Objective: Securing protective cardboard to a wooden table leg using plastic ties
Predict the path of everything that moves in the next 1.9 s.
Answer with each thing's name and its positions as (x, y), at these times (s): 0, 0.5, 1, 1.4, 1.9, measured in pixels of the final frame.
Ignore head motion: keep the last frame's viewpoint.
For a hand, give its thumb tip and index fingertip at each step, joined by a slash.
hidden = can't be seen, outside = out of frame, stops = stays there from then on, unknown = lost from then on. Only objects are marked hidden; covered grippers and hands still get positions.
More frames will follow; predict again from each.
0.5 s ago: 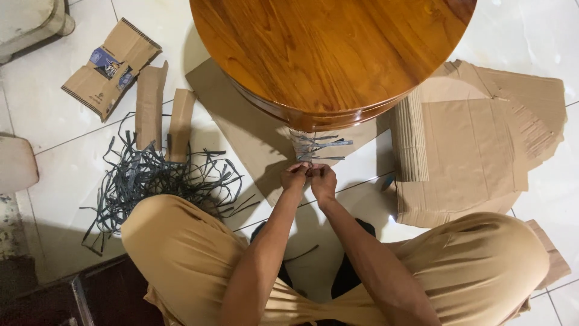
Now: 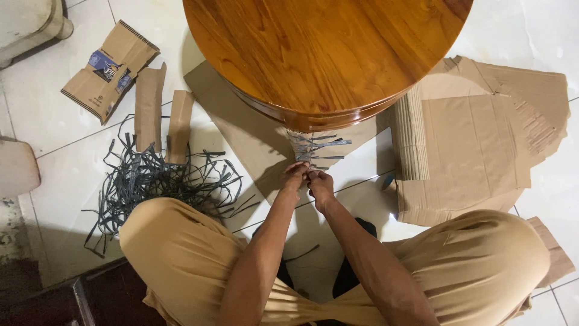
left hand: (308, 164)/(306, 164) (305, 166)/(301, 166) (307, 170)/(302, 169) (308, 172)/(307, 168) (298, 172)/(297, 170)
right hand: (311, 170)/(310, 172) (310, 171)/(309, 173) (312, 166)/(308, 171) (310, 167)/(309, 170) (324, 165)/(323, 165)

